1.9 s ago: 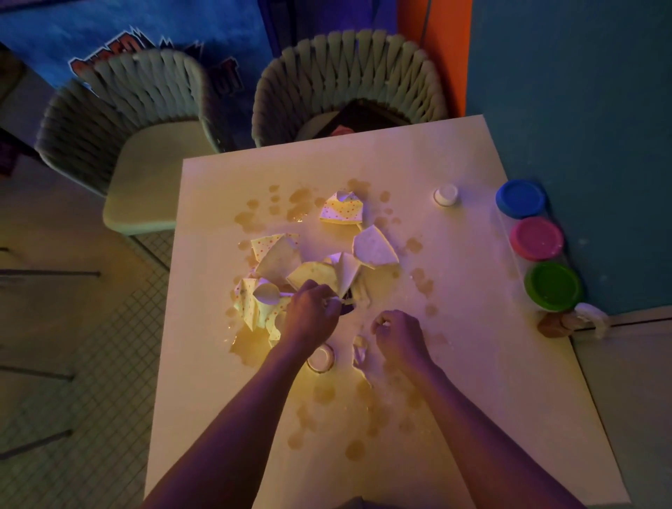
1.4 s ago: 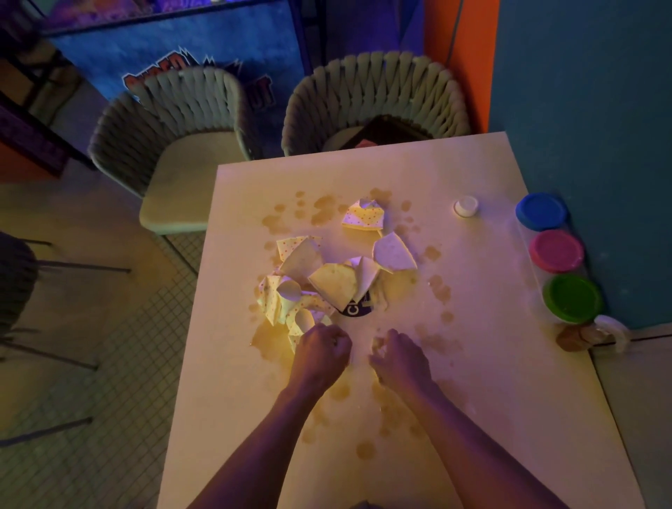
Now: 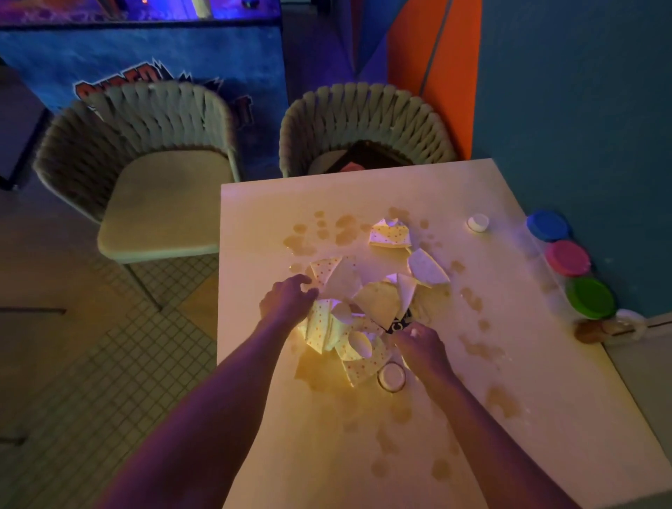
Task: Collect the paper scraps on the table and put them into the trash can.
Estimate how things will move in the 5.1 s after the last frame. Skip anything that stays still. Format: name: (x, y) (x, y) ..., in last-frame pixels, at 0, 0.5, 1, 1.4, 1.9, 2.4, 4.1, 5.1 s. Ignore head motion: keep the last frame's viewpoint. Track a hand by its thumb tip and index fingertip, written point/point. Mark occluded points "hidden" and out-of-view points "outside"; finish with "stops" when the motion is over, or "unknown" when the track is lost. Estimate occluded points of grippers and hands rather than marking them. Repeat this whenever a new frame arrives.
small crumpled paper scrap: (400, 348) (415, 371) (439, 415) hidden hidden hidden hidden hidden
tiny paper bits: (312, 302) (315, 302) (318, 303) (412, 382) outside outside hidden hidden
left hand: (318, 289)/(312, 280) (314, 290)/(314, 283) (333, 313)/(325, 307) (433, 383)/(413, 398) outside outside outside outside
right hand: (394, 336)/(402, 344) (407, 338)/(407, 343) (429, 357)/(426, 391) (514, 420)/(505, 460) outside outside outside outside

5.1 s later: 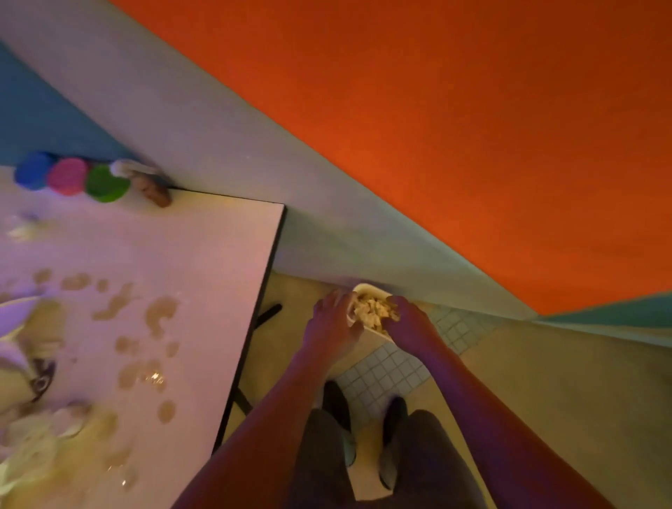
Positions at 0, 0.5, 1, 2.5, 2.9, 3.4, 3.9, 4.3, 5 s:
curled dotted paper scrap: (32, 446) (32, 446) (32, 446) (32, 446) (32, 446) (32, 446) (32, 446) (32, 446) (8, 437)
left hand: (359, 323)/(351, 293) (279, 389)/(254, 353) outside outside outside outside outside outside outside
right hand: (383, 319)/(386, 300) (306, 363)/(308, 322) (141, 478)/(140, 428) outside outside outside outside outside outside

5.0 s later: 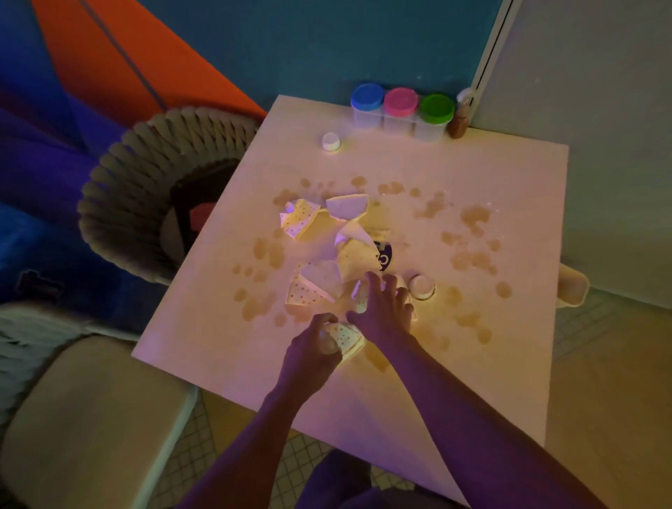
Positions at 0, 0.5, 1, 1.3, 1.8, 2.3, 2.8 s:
stack of dotted paper cup scraps: (343, 337) (340, 324) (386, 316) (455, 342) (643, 431) outside outside
curled dotted paper scrap: (363, 295) (375, 283) (424, 289) (492, 321) (659, 421) outside outside
left hand: (339, 354)/(336, 321) (333, 341)/(333, 309) (381, 332)/(381, 296) (449, 359)/(452, 320) (645, 456)/(649, 412) outside outside
right hand: (347, 316)/(367, 279) (378, 302)/(375, 280) (435, 310)/(434, 279) (512, 352)/(516, 317) outside outside outside

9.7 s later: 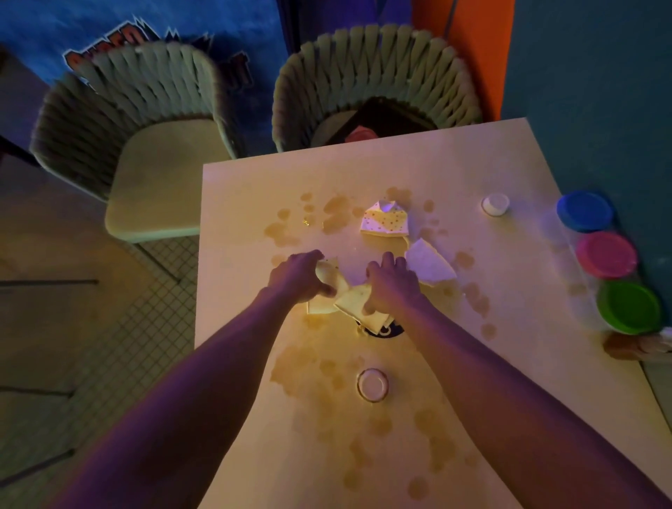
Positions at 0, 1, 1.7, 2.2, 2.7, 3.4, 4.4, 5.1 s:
dotted and white paper wedges: (327, 285) (329, 349) outside outside outside outside outside outside
large cream paper pieces: (362, 306) (415, 335) outside outside outside outside outside outside
left hand: (334, 293)/(321, 258) (327, 354)/(315, 349) outside outside outside outside outside outside/(521, 500)
right hand: (367, 311)/(375, 273) (405, 338)/(425, 317) outside outside outside outside outside outside

